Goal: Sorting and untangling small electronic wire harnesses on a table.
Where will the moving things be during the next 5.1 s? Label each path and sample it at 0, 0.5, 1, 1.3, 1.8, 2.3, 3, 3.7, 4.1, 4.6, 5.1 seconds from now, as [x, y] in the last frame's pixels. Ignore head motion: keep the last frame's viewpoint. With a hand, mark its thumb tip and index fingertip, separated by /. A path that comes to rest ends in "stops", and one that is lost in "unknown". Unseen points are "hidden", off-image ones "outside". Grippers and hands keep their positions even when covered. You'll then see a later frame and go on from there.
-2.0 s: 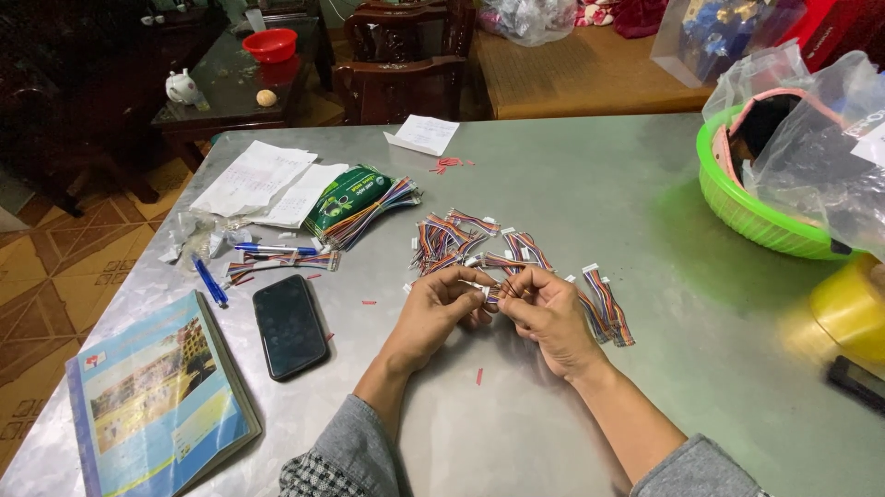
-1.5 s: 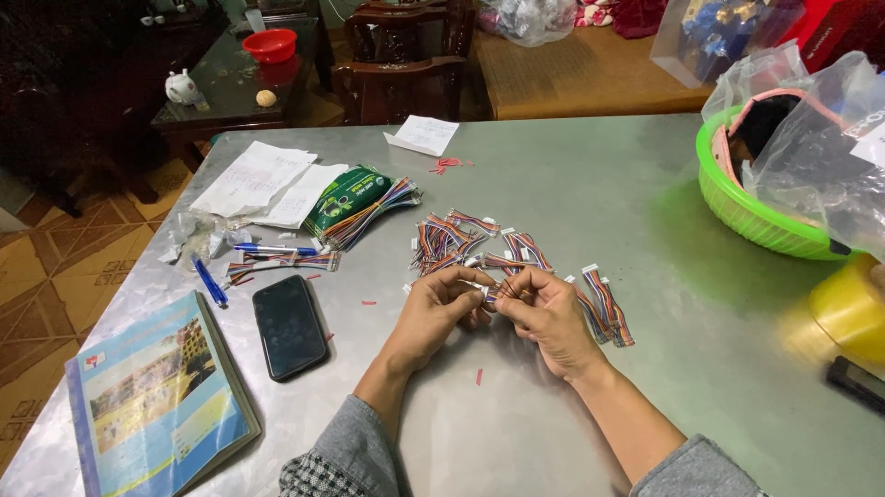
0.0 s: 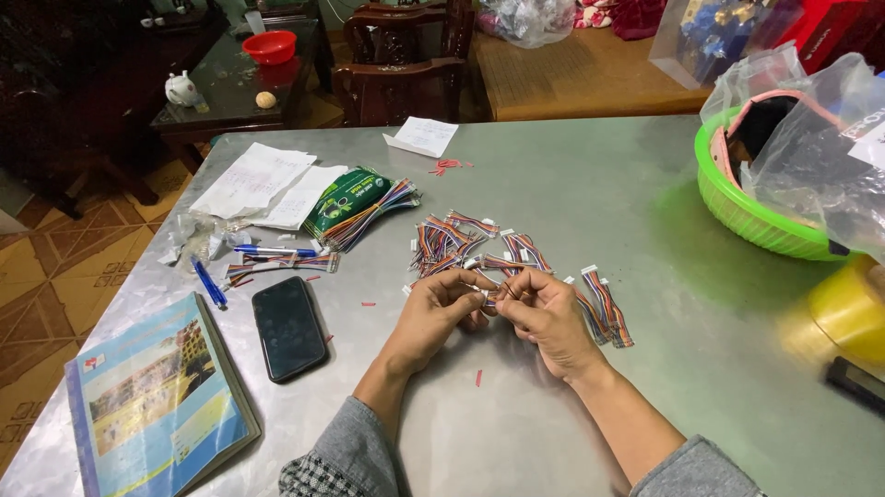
multicolored wire harness: [498, 295] [497, 294] [497, 296] [497, 296] [497, 295] [495, 296] [497, 298] [497, 298] [491, 293] [583, 295] [586, 302]
pile of multicolored wire harnesses: [463, 247] [463, 247] [463, 247] [463, 247] [463, 247] [463, 247] [463, 247] [463, 247] [463, 247] [463, 247] [476, 276]
left hand: [483, 299]/[492, 285] [483, 299]/[492, 285] [485, 299]/[492, 285] [485, 299]/[494, 285] [484, 297]/[493, 283] [484, 297]/[493, 284] [485, 297]/[492, 285] [485, 296]/[495, 285] [481, 293]/[484, 271] [453, 309]/[454, 278] [460, 335]/[449, 303]
right hand: [493, 304]/[506, 303] [497, 298]/[504, 296] [495, 304]/[509, 304] [493, 306]/[507, 306] [492, 302]/[504, 302] [492, 301]/[501, 301] [493, 306]/[507, 307] [491, 309]/[505, 308] [492, 302]/[502, 299] [575, 296]/[584, 299] [512, 316]/[518, 302]

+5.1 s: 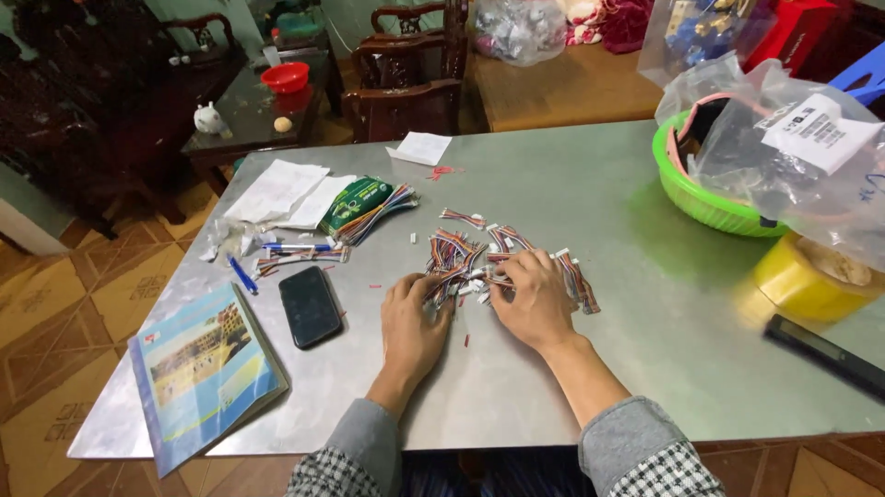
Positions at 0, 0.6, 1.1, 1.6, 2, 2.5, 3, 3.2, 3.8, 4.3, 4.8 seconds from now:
multicolored wire harness: hidden hidden hidden hidden hidden [485, 281] [465, 288] [483, 292] [506, 286] [494, 282] [491, 287]
left hand: [451, 305]/[441, 280] [426, 296]/[419, 277] [330, 280]/[305, 267] [450, 317]/[451, 273] [464, 310]/[443, 278] [456, 306]/[456, 293] [461, 307]/[466, 309] [468, 310]/[471, 313] [465, 296]/[460, 285] [464, 283]/[461, 282] [474, 301]/[470, 284]
right hand: [494, 289]/[498, 277] [499, 274]/[490, 268] [506, 260]/[495, 250] [499, 263]/[495, 259] [518, 259]/[509, 243] [481, 283]/[484, 274] [469, 290]/[473, 291] [469, 288]/[474, 286] [491, 275]/[499, 274] [497, 283]/[499, 279] [486, 298]/[486, 286]

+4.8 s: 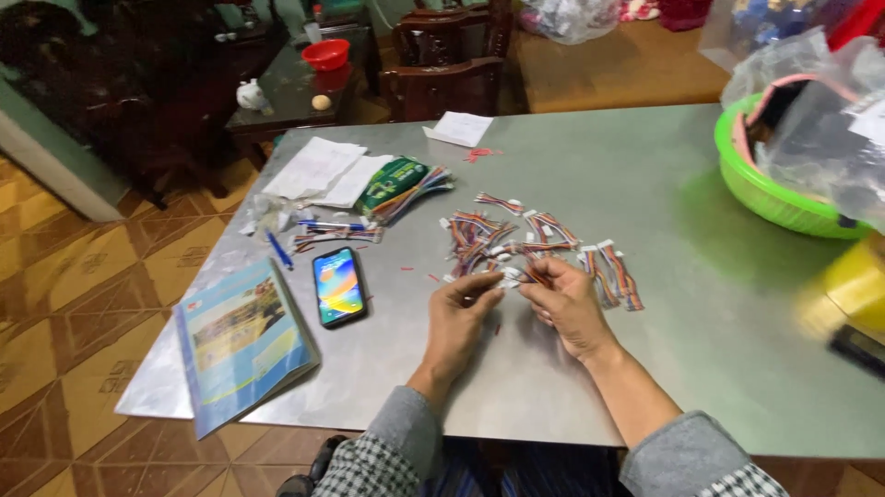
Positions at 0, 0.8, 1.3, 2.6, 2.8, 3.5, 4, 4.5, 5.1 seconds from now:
left hand: [507, 290]/[504, 272] [490, 283]/[495, 270] [492, 285]/[496, 273] [500, 295]/[505, 277] stops
right hand: [520, 287]/[520, 275] [503, 296]/[507, 285] [502, 297]/[507, 286] [511, 296]/[516, 289] [511, 299]/[518, 292] [505, 301]/[512, 292] [508, 297]/[514, 289] [509, 300]/[518, 294] [511, 301]/[520, 294]

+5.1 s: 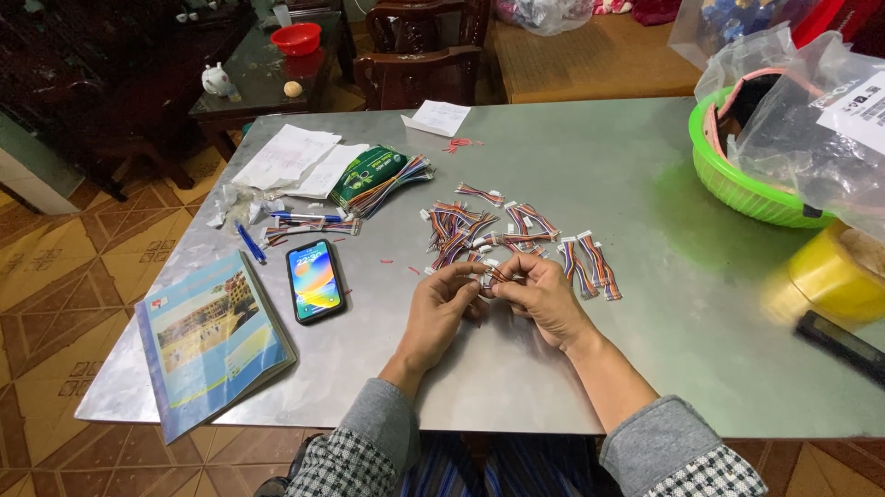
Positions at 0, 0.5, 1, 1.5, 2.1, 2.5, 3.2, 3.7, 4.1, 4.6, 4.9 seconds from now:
multicolored wire harness: [494, 277] [495, 277] [495, 277] [495, 277] [500, 264] stops
left hand: [478, 285]/[487, 266] [479, 285]/[487, 266] [478, 285]/[486, 267] [478, 285]/[486, 266] [486, 270]/[491, 253] [486, 264]/[490, 253] [487, 273]/[493, 250] [485, 273]/[493, 250] [489, 261]/[494, 253] [487, 268]/[495, 253] [486, 269]/[494, 251]
right hand: [493, 292]/[502, 285] [492, 292]/[501, 285] [492, 289]/[501, 284] [488, 292]/[498, 286] [492, 275]/[498, 269] [497, 270]/[499, 266] [498, 273]/[509, 269] [497, 272]/[507, 269] [491, 275]/[499, 270] [498, 272]/[510, 268] [497, 275]/[511, 272]

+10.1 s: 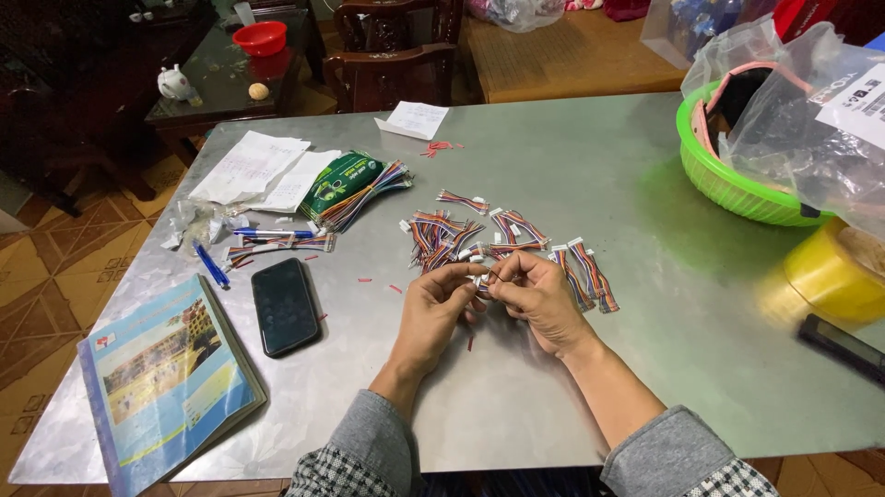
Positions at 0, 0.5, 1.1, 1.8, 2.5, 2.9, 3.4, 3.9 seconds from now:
multicolored wire harness: [563, 271] [563, 271] [563, 271] [563, 271] [563, 271] [516, 274] [514, 299] [514, 299]
multicolored wire harness: [488, 280] [488, 280] [485, 282] [484, 285] [490, 293] [488, 282] [504, 312] [504, 312]
pile of multicolored wire harnesses: [458, 240] [458, 240] [458, 240] [458, 240] [454, 254] [486, 254] [486, 262] [486, 262]
pair of multicolored wire harnesses: [589, 276] [589, 276] [589, 276] [589, 276] [586, 273] [543, 276] [541, 292] [541, 292]
clear plastic bag with white label: [820, 126] [820, 126] [820, 126] [820, 126] [820, 126] [820, 126] [820, 126] outside
left hand: [474, 287]/[484, 268] [474, 287]/[484, 267] [475, 287]/[484, 267] [475, 288]/[485, 267] [426, 271]/[404, 248] [500, 302]/[462, 251] [461, 281]/[423, 246] [455, 281]/[436, 251]
right hand: [487, 289]/[501, 287] [487, 289]/[500, 287] [486, 288]/[499, 286] [486, 288]/[496, 284] [563, 280]/[605, 246] [510, 304]/[533, 261] outside outside

